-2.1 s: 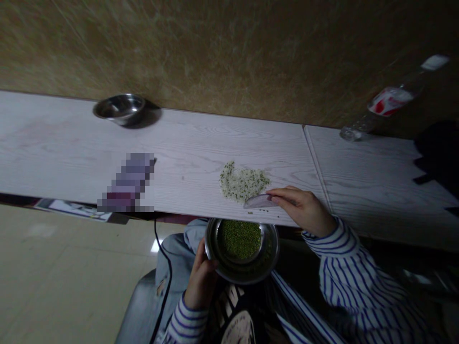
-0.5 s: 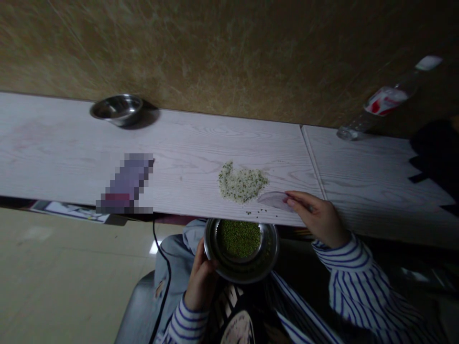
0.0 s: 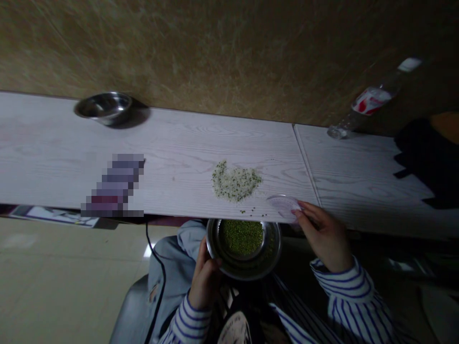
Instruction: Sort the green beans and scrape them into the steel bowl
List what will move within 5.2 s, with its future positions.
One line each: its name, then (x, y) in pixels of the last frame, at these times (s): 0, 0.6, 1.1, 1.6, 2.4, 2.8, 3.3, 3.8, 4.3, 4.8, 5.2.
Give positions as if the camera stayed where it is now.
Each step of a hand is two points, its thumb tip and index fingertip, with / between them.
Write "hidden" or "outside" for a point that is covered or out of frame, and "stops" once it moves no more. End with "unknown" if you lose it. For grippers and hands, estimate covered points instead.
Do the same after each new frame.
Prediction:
steel bowl with green beans: (243, 247) (239, 247) (217, 250) (226, 247) (231, 245) stops
clear plastic protractor scraper: (284, 205) (259, 209) (247, 208) (252, 178) (259, 177) (254, 185) (259, 190) (266, 199) (265, 203) (267, 207) (266, 209)
left hand: (220, 257)/(216, 233) (214, 258)/(210, 232) (190, 258)/(191, 235) (197, 251)/(198, 228) (203, 250)/(202, 227) (203, 251)/(201, 228) (205, 252)/(203, 229) stops
right hand: (293, 211)/(292, 204) (273, 213)/(270, 205) (261, 211)/(253, 205) (264, 181)/(257, 176) (261, 177)/(263, 173) (256, 185)/(256, 180) (265, 190)/(263, 184) (274, 199)/(269, 193) (277, 202)/(271, 197) (278, 207)/(273, 203) (278, 209)/(272, 205)

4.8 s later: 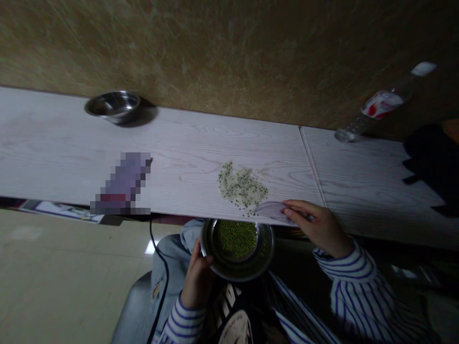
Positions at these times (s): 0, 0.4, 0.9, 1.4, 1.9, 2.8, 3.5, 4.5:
clear plastic protractor scraper: (273, 210) (272, 212) (270, 211) (266, 211) (273, 204) (269, 203) (271, 202) (250, 197)
right hand: (285, 210)/(279, 205) (285, 212)/(279, 207) (284, 211)/(278, 206) (280, 211)/(273, 206) (283, 205)/(278, 199) (277, 204)/(272, 198) (277, 202)/(273, 195) (260, 196)/(251, 192)

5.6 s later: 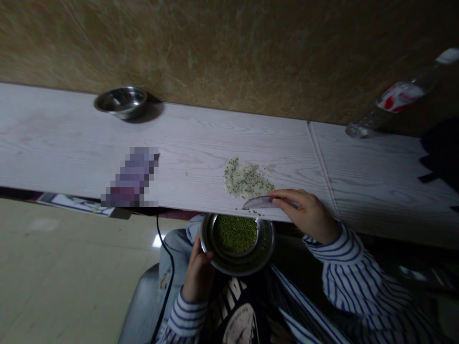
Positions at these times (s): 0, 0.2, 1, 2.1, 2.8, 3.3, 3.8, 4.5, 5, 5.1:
steel bowl with green beans: (237, 242) (238, 243) (242, 242) (236, 249) (235, 244) (237, 238) (242, 239) (246, 240) stops
clear plastic protractor scraper: (260, 203) (263, 203) (260, 211) (261, 206) (279, 188) (281, 190) (284, 184) (282, 159) (265, 170) (260, 180)
left hand: (212, 250)/(210, 227) (212, 250)/(209, 226) (216, 251)/(212, 226) (210, 264)/(207, 240) (213, 262)/(206, 234) (213, 245)/(207, 228) (216, 239)/(212, 220) (220, 236)/(216, 219) stops
right hand: (274, 199)/(266, 196) (276, 199)/(268, 197) (276, 212)/(269, 204) (274, 210)/(270, 200) (285, 189)/(283, 179) (287, 190)/(283, 179) (289, 182)/(286, 173) (287, 159)/(285, 150) (273, 171)/(267, 162) (272, 180)/(265, 173)

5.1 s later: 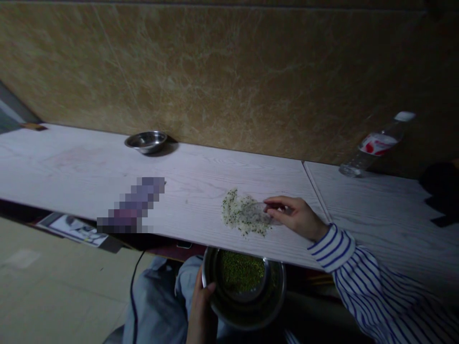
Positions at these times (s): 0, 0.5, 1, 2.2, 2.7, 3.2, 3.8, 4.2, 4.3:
clear plastic protractor scraper: (257, 211) (249, 216) (246, 202) (251, 202) (259, 206) (271, 213) (270, 216) stops
pile of rice and green beans: (245, 213) (240, 207) (238, 204) (242, 207) stops
right hand: (268, 211)/(261, 204) (261, 213)/(253, 209) (256, 199)/(249, 195) (260, 201)/(254, 196) (268, 203)/(262, 198) (278, 212)/(273, 206) (280, 214)/(274, 208) stops

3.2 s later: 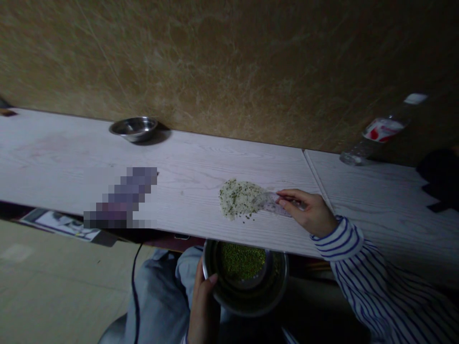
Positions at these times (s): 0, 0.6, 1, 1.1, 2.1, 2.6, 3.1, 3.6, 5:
clear plastic protractor scraper: (273, 203) (272, 206) (271, 209) (273, 210) (273, 215) (271, 217) (270, 211) (272, 210) (265, 211)
right hand: (280, 202)/(275, 196) (282, 204)/(276, 198) (282, 206)/(275, 201) (282, 206)/(275, 201) (282, 209)/(275, 206) (281, 210)/(274, 207) (281, 206)/(273, 201) (279, 206)/(272, 201) (274, 207)/(266, 203)

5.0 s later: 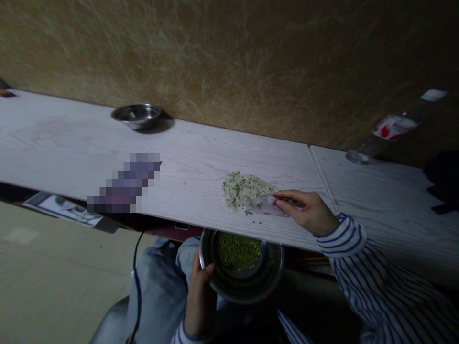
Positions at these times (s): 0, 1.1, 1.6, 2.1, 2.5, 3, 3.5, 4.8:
clear plastic protractor scraper: (268, 204) (261, 205) (264, 206) (269, 209) (269, 204) (255, 207) (262, 211) (279, 206)
right hand: (277, 201)/(270, 196) (273, 201)/(265, 196) (275, 202)/(267, 197) (280, 202)/(272, 199) (278, 199)/(270, 194) (267, 202)/(258, 199) (275, 202)/(266, 199) (289, 201)/(282, 197)

